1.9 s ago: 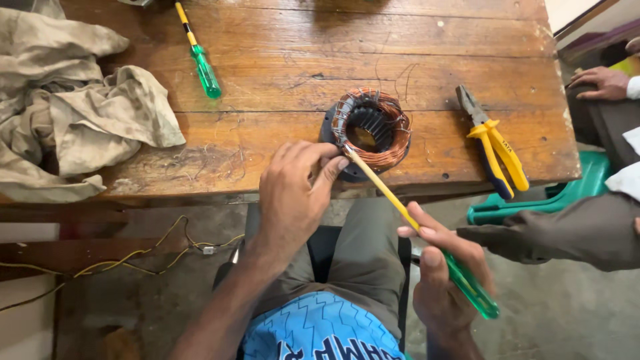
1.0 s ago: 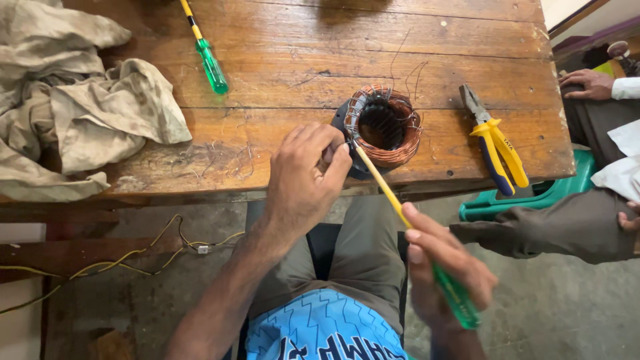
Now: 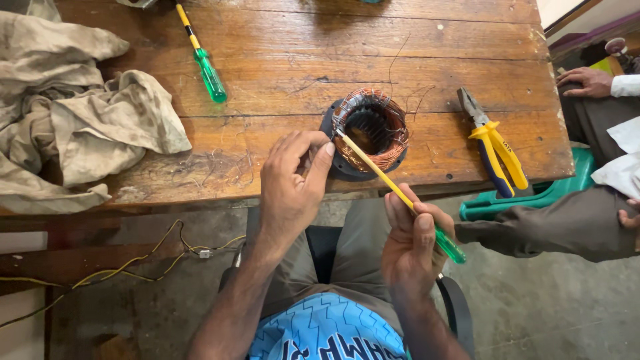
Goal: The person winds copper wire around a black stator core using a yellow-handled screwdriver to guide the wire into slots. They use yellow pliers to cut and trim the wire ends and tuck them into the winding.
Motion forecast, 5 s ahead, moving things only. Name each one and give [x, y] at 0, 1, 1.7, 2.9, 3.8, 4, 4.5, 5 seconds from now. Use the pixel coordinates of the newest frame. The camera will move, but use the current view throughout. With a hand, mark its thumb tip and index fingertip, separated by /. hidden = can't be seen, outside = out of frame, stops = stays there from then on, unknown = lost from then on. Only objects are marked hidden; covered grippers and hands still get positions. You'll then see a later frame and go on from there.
long screwdriver with yellow shaft and green handle: [400, 195] [574, 164] [459, 115] stops
yellow and blue pliers: [488, 139] [488, 139] [488, 139] [436, 214] [422, 214] [428, 213] [437, 190] [438, 180]
black stator with copper windings: [366, 133] [373, 137] [396, 124] [396, 124] [396, 124] [396, 124] [396, 124] [382, 115]
left hand: [329, 146]/[326, 147] [355, 170]/[353, 166] [402, 184]/[395, 194] [384, 174]/[380, 190] [393, 181]/[392, 184] [394, 181]/[388, 183] [359, 183]/[326, 102] [371, 173]/[338, 93]
right hand: [427, 221]/[422, 207] [596, 196]/[579, 189] [467, 142]/[468, 124] [434, 240]/[407, 240] [415, 238]/[400, 222] [411, 237]/[402, 244] [421, 209]/[429, 200] [427, 198]/[438, 180]

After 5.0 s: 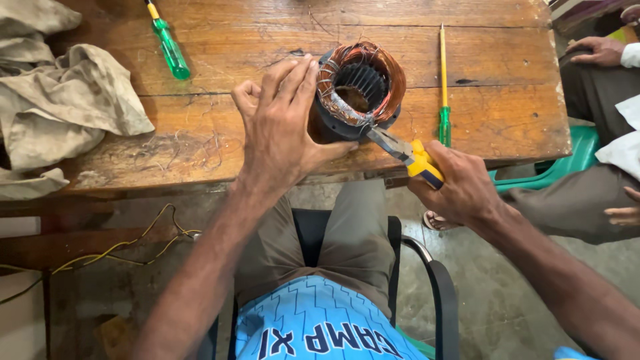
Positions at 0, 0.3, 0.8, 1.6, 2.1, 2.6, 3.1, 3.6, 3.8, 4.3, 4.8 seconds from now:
yellow and blue pliers: [416, 160] [434, 138] [413, 193] [473, 201] [417, 188] [401, 174] [395, 148] [389, 150] [404, 146] [394, 159] [453, 184]
black stator with copper windings: [358, 89] [362, 92] [364, 89] [371, 87] stops
left hand: [350, 153]/[311, 66] [350, 153]/[317, 59] [337, 149]/[321, 45] [369, 140]/[360, 142] [367, 109]/[360, 110] [364, 91]/[357, 87] [368, 136]/[364, 123] [347, 140]/[342, 133] [337, 151]/[332, 145] [347, 160]/[342, 153] [344, 198]/[342, 191]
right hand: [412, 179]/[424, 159] [434, 154]/[446, 125] [421, 156]/[415, 154] [441, 213]/[449, 207] [411, 237]/[381, 206] [414, 229]/[375, 204] [401, 205]/[366, 179] [371, 185]/[386, 174] [388, 173]/[399, 158] [387, 218]/[369, 199] [442, 250]/[430, 225]

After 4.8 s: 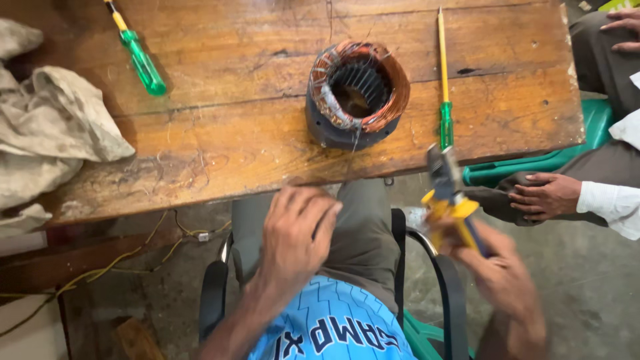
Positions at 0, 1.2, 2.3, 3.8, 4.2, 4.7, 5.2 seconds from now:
yellow and blue pliers: [451, 208] [450, 127] [395, 176] [424, 179] [429, 185] [434, 142] [438, 127]
black stator with copper windings: [357, 93] [359, 94] [368, 87] stops
left hand: [338, 207]/[336, 200] [383, 158]/[310, 71] [382, 150]/[314, 65] [317, 129]/[311, 105] [348, 126]/[350, 112] [344, 84]/[341, 66] [359, 157]/[342, 60]
right hand: [444, 252]/[430, 226] [481, 157]/[503, 112] [380, 205]/[407, 187] [437, 231]/[411, 186] [426, 233]/[430, 197] [468, 185]/[455, 149] [468, 165]/[477, 122]

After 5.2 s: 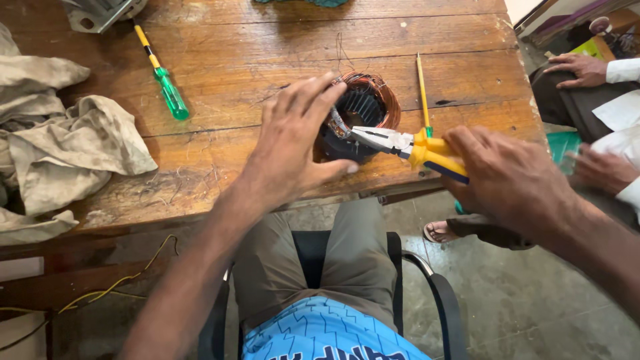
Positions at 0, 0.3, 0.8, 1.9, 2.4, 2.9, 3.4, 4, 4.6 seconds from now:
yellow and blue pliers: [420, 149] [419, 166] [378, 194] [419, 157] [422, 147] [410, 176] [414, 186] [385, 203] [376, 188]
left hand: [352, 173]/[336, 92] [355, 168]/[339, 106] [359, 164]/[343, 110] [335, 126]/[329, 114] [348, 158]/[340, 107] [349, 165]/[343, 118] [350, 159]/[345, 112] [342, 118]/[342, 119] [354, 124]/[361, 119]
right hand: [447, 181]/[452, 144] [430, 212]/[421, 191] [390, 245]/[367, 226] [438, 196]/[431, 166] [444, 176]/[447, 157] [438, 220]/[418, 201] [405, 227]/[410, 201] [406, 247]/[379, 213] [397, 230]/[365, 216]

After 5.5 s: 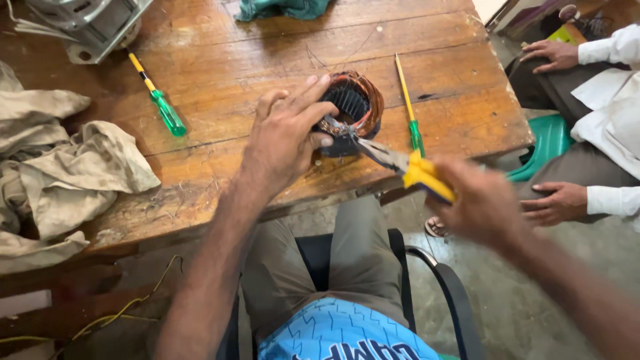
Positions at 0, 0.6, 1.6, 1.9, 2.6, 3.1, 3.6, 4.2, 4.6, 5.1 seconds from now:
yellow and blue pliers: [416, 170] [383, 172] [412, 212] [407, 201] [415, 161] [421, 138] [425, 132] [418, 163] [384, 186] [402, 195]
left hand: [328, 141]/[331, 110] [347, 142]/[341, 134] [323, 145]/[314, 134] [349, 149]/[347, 130] [343, 119]/[338, 117] [343, 117]/[338, 115] [343, 118]/[340, 119] [351, 165]/[336, 127] [350, 161]/[335, 125] [351, 152]/[344, 124]
right hand: [429, 193]/[432, 167] [393, 206]/[380, 197] [418, 245]/[411, 224] [415, 234]/[400, 218] [419, 201]/[421, 168] [458, 168]/[446, 139] [459, 154]/[458, 121] [446, 205]/[429, 196] [396, 231]/[371, 218] [401, 236]/[378, 203]

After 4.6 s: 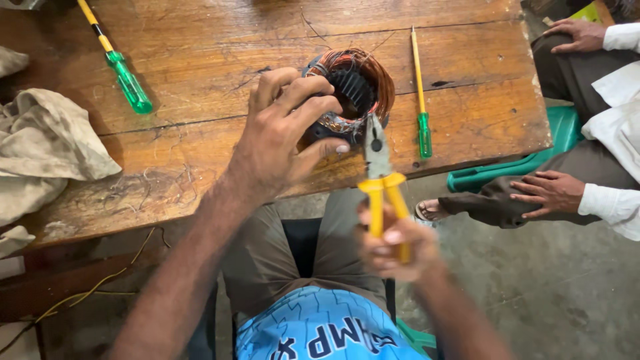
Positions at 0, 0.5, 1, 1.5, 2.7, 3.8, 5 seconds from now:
yellow and blue pliers: [382, 184] [401, 193] [432, 205] [368, 196] [385, 180] [428, 212] [434, 197]
left hand: [346, 155]/[332, 110] [348, 144]/[343, 111] [344, 131]/[337, 121] [311, 160]/[303, 147] [304, 144]/[296, 125] [343, 115]/[341, 115] [359, 150]/[352, 145]
right hand: [391, 236]/[364, 218] [395, 239]/[373, 197] [425, 249]/[410, 201] [390, 254]/[344, 206] [383, 195]/[389, 173] [413, 235]/[401, 236] [420, 218]/[424, 213]

